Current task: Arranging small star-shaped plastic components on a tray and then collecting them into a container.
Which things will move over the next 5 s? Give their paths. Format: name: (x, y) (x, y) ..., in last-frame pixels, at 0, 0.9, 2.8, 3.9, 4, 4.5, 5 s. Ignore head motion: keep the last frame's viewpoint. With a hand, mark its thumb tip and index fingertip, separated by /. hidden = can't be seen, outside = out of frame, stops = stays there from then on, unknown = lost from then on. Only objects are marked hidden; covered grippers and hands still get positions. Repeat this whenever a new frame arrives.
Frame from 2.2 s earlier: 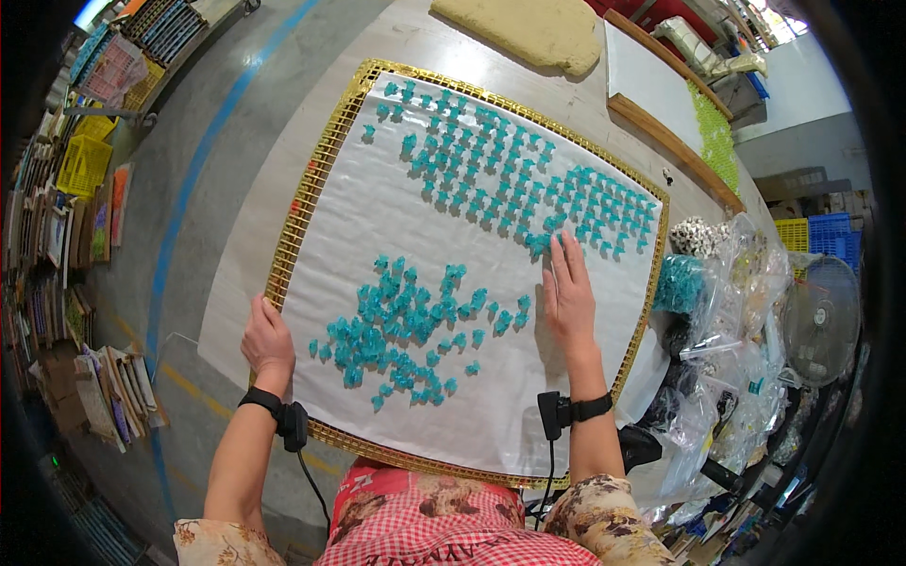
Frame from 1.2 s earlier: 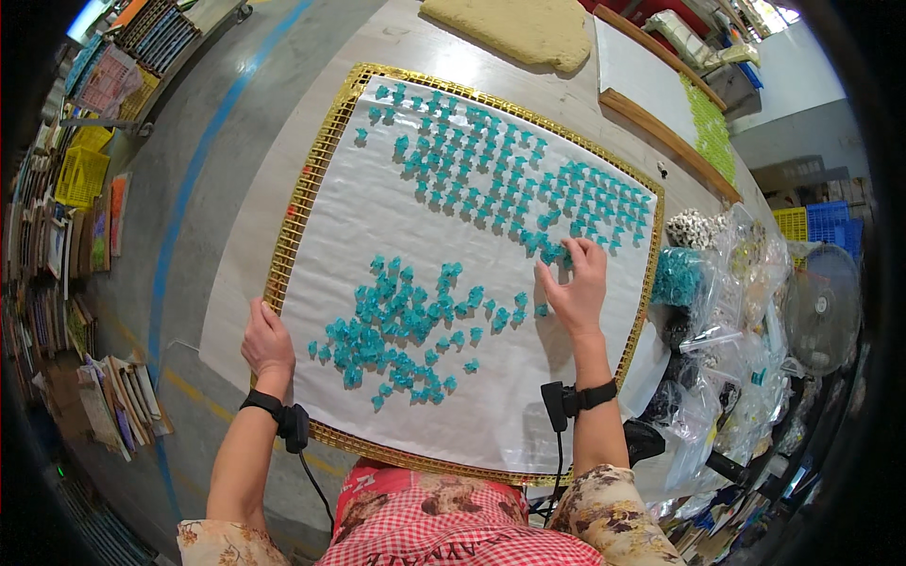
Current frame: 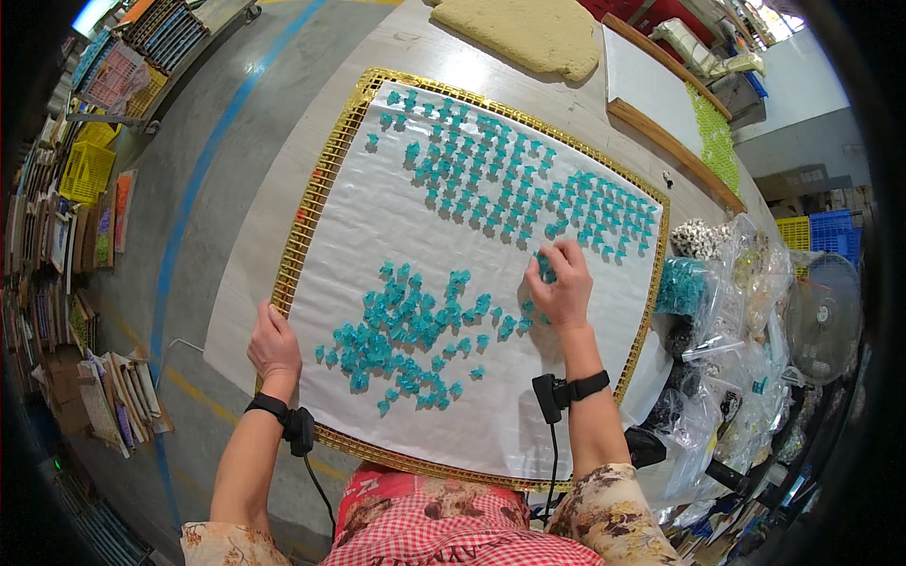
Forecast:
bunch of teal plastic stars: (546, 267) (527, 291) (529, 316) stops
bunch of teal plastic stars: (610, 212) (610, 212) (611, 212) (614, 211) (614, 211) (614, 211) (634, 244)
right hand: (537, 261)/(544, 252) (532, 283)/(537, 265) (588, 248)/(594, 239) (632, 272)/(641, 255) (653, 262)/(661, 249) (642, 246)/(644, 238) (632, 251)/(644, 237)

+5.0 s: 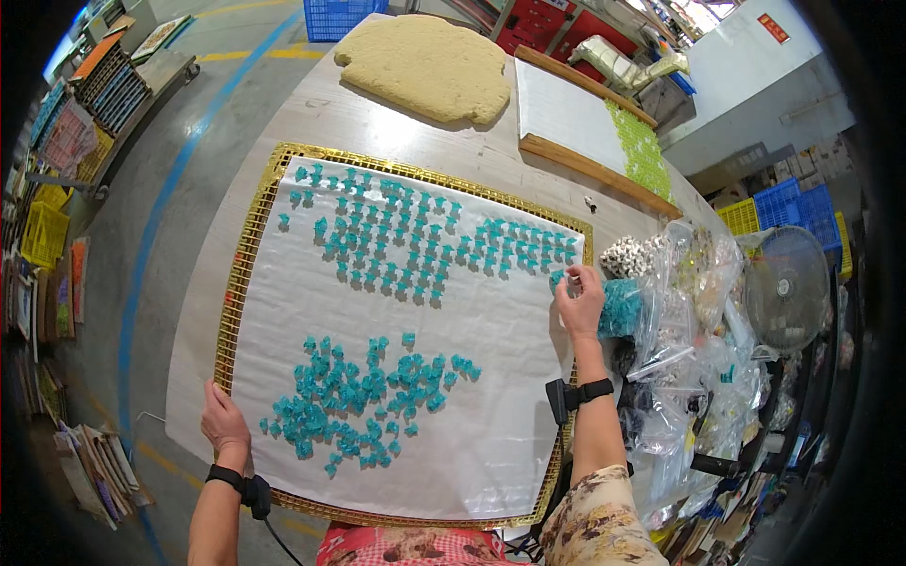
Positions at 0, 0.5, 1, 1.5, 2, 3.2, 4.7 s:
bunch of teal plastic stars: (561, 277) (562, 277) (560, 270) (557, 272) (544, 268) (532, 241) (505, 236)
right hand: (559, 285)/(569, 268) (569, 260)/(574, 241) (560, 262)/(563, 247) (547, 272)/(550, 255) (535, 269)/(539, 248) (529, 236)/(528, 220) (520, 235)/(512, 207)

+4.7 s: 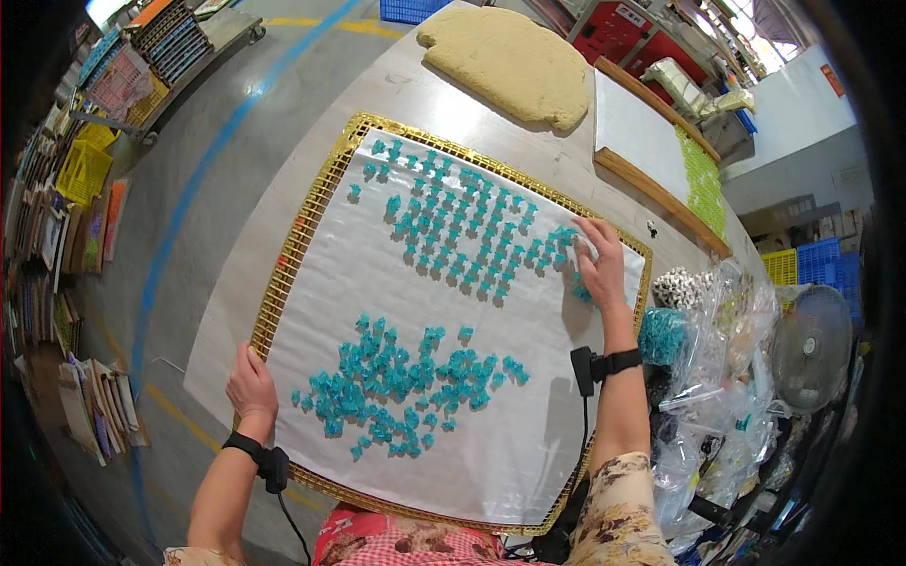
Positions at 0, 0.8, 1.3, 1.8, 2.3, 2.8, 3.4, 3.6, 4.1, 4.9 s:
bunch of teal plastic stars: (573, 246) (576, 262) (568, 258) (549, 261) (550, 260) (556, 261) (599, 288) stops
bunch of teal plastic stars: (462, 226) (462, 226) (462, 226) (462, 226) (462, 226) (462, 226) (462, 226) (538, 270) (521, 287) (510, 268)
right hand: (586, 247)/(584, 218) (565, 267)/(569, 243) (556, 260)/(560, 245) (535, 269)/(541, 252) (530, 257)/(527, 239) (559, 259)/(560, 244) (544, 252)/(546, 241) (535, 273)/(534, 253) (518, 297)/(521, 280) (509, 280)/(510, 255)

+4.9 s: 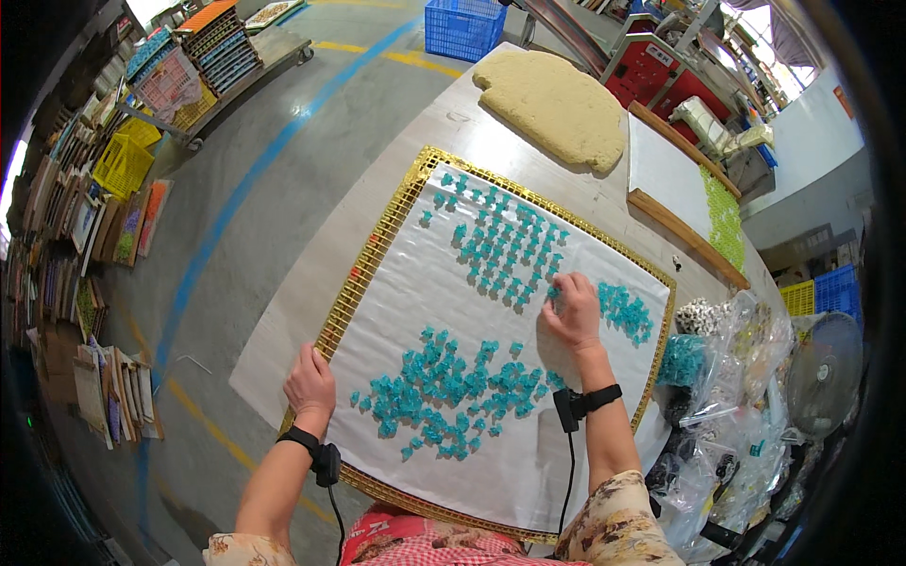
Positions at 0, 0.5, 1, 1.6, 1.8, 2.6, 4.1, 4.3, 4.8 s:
bunch of teal plastic stars: (555, 293) (569, 274) (568, 259) (560, 264) (550, 265) (553, 299) (531, 310) (542, 249) (550, 237)
right hand: (552, 305)/(555, 282) (566, 272)/(568, 252) (566, 252)/(567, 237) (555, 273)/(557, 255) (545, 274)/(549, 254) (530, 305)/(535, 285) (512, 319)/(504, 300) (534, 257)/(543, 238) (540, 240)/(552, 221)

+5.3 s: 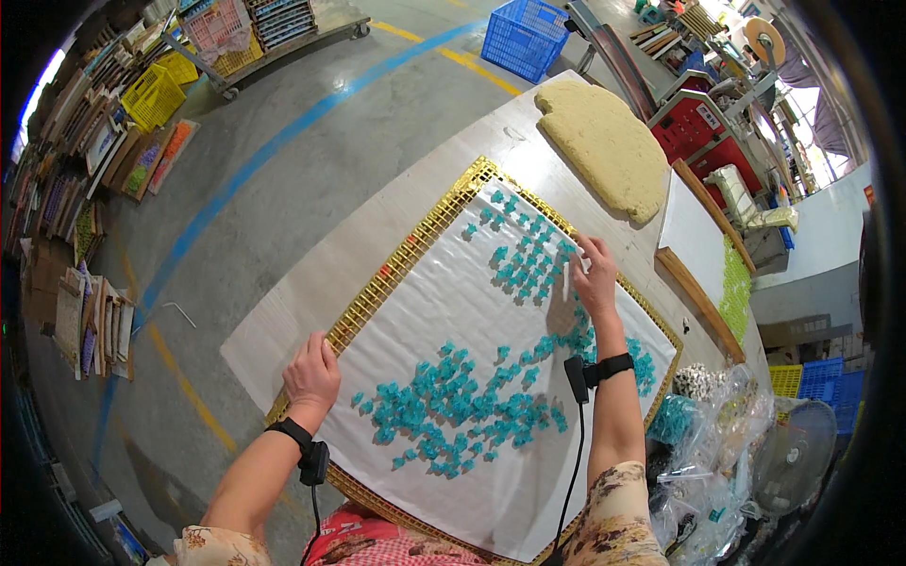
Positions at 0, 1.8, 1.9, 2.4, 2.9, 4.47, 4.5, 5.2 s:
bunch of teal plastic stars: (575, 258) (544, 303) (552, 303) (548, 293) (532, 298) (501, 252) (501, 252) (532, 246)
right hand: (576, 259)/(576, 239) (531, 301)/(540, 285) (540, 301)/(550, 285) (538, 290)/(542, 278) (521, 299)/(525, 279) (498, 260)/(508, 250) (495, 259)/(506, 249) (529, 251)/(542, 234)

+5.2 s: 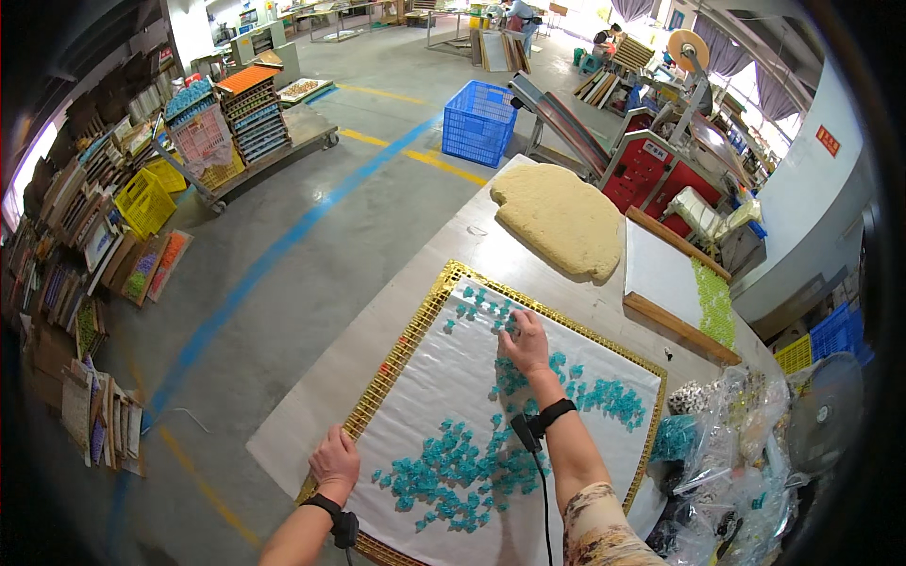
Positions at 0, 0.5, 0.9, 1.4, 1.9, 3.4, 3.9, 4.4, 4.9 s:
bunch of teal plastic stars: (507, 325) (498, 319) (497, 321) (520, 366) (519, 377) (491, 310) (493, 326) (488, 328) (500, 353)
right hand: (505, 331)/(513, 314) (493, 325)/(503, 314) (498, 327)/(500, 320) (508, 370)/(510, 356) (518, 309)/(515, 299) (487, 317)/(481, 300) (485, 328)/(480, 314) (473, 329)/(473, 320) (494, 357)/(495, 347)

